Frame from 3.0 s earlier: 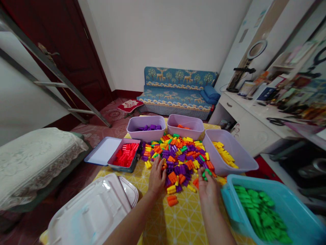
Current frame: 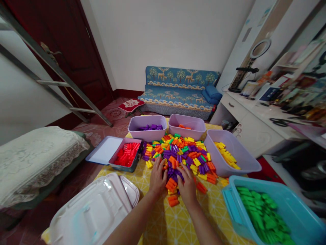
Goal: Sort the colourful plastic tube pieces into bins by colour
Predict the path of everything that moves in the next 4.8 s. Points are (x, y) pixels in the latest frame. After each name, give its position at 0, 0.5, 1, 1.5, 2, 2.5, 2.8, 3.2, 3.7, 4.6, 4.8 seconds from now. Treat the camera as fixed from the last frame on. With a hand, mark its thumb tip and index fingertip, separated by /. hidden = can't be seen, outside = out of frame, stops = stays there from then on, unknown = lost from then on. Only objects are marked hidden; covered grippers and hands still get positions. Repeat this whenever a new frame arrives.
purple tube piece: hidden hidden hidden hidden hidden hidden (167, 166) (160, 159) hidden hidden hidden
left hand: (165, 170)/(166, 159) (165, 170)/(166, 160) (165, 170)/(166, 160) (167, 171)/(168, 164) (169, 175)/(171, 166) (172, 169)/(171, 164) (171, 167)/(169, 165) (168, 159)/(164, 161) (159, 138)/(158, 135) (161, 163)/(163, 161) (163, 163)/(165, 163)
right hand: (180, 175)/(177, 168) (201, 187)/(200, 180) (195, 178)/(190, 167) (191, 180)/(188, 165) stops

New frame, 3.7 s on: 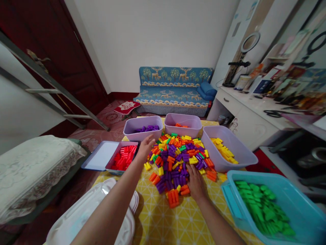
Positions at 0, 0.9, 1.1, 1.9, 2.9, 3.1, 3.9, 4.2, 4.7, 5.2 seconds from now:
left hand: (156, 139)/(154, 136) (159, 164)/(161, 161) (161, 164)/(163, 164) (188, 159)/(188, 147) (169, 167)/(168, 158) (160, 167)/(162, 161) (161, 171)/(158, 163) (163, 168)/(160, 159) (164, 169)/(167, 162) (162, 169)/(166, 163)

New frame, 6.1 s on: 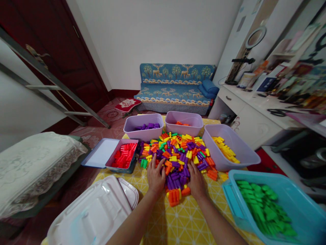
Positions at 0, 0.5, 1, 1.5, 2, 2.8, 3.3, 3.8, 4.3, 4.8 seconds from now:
yellow tube piece: hidden hidden hidden (196, 163) (195, 165) (204, 146) hidden hidden hidden hidden
right hand: (191, 178)/(188, 163) (191, 178)/(188, 163) (191, 179)/(188, 163) (194, 177)/(188, 167) (195, 168)/(194, 161) (202, 149)/(202, 146) (190, 159)/(192, 154) (185, 164)/(187, 160) (182, 163)/(181, 162) (178, 164)/(174, 155)

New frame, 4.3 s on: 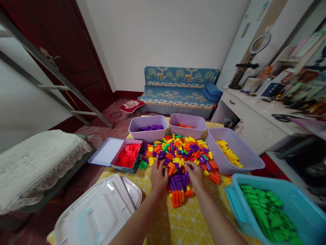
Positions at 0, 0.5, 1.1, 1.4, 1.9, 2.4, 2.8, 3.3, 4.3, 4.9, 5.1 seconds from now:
yellow tube piece: (177, 161) (177, 159) (190, 153) (222, 146) hidden hidden hidden hidden hidden hidden hidden
orange tube piece: (189, 194) (189, 194) (189, 194) (189, 194) (189, 194) (190, 197) (191, 203) stops
left hand: (165, 168)/(165, 160) (165, 168)/(165, 161) (165, 168)/(165, 160) (165, 168)/(165, 160) (165, 169)/(165, 161) (165, 169)/(165, 161) (165, 169)/(165, 161) (165, 169)/(165, 161) (173, 169)/(177, 161) (176, 170)/(185, 163) (178, 169)/(184, 168)
right hand: (185, 165)/(185, 164) (181, 166)/(178, 157) (188, 154)/(188, 155) (227, 147)/(222, 149) (191, 163)/(189, 161) (196, 178)/(191, 174) (195, 176)/(192, 164) (190, 173)/(190, 161) stops

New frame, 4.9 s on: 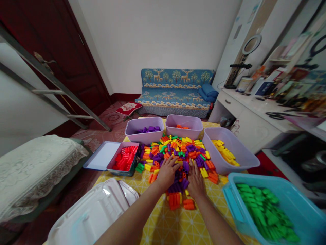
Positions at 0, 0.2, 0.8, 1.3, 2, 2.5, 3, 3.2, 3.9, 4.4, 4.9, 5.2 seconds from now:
yellow tube piece: hidden hidden hidden hidden (174, 167) (175, 167) (174, 167) (172, 171) (224, 133) hidden hidden hidden
left hand: (173, 171)/(182, 164) (175, 171)/(181, 169) (173, 170)/(176, 166) (175, 176)/(175, 167) (172, 170)/(174, 165) (172, 169)/(173, 168) (174, 166)/(176, 165) (172, 164)/(173, 163) (214, 135)/(211, 130) (156, 169)/(152, 159) (149, 170)/(144, 163) (151, 165)/(154, 162)
right hand: (187, 175)/(188, 161) (188, 176)/(188, 161) (188, 176)/(188, 161) (189, 176)/(188, 161) (189, 177)/(189, 161) (190, 177)/(189, 161) (191, 177)/(190, 161) (191, 177)/(190, 161) (193, 180)/(190, 163) (192, 178)/(191, 162) stops

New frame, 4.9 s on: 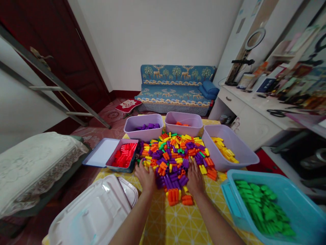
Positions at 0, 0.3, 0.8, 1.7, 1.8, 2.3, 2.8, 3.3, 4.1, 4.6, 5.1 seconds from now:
green tube piece: hidden hidden hidden hidden hidden hidden (147, 162) (162, 152) (193, 158) (193, 158) (194, 162)
left hand: (148, 166)/(143, 160) (151, 162)/(153, 159) (154, 143)/(150, 140) (157, 148)/(158, 144) (152, 149)/(150, 144) (158, 147)/(157, 145) (150, 162)/(145, 157) (166, 154)/(163, 147) (168, 159)/(167, 151) (169, 165)/(168, 155) (170, 166)/(168, 156)
right hand: (191, 175)/(190, 159) (191, 174)/(189, 159) (191, 174)/(190, 159) (191, 174)/(189, 158) (191, 174)/(189, 158) (191, 173)/(190, 158) (190, 174)/(190, 158) (191, 173)/(190, 158) (191, 174)/(190, 159) (192, 175)/(189, 161) (194, 168)/(189, 163)

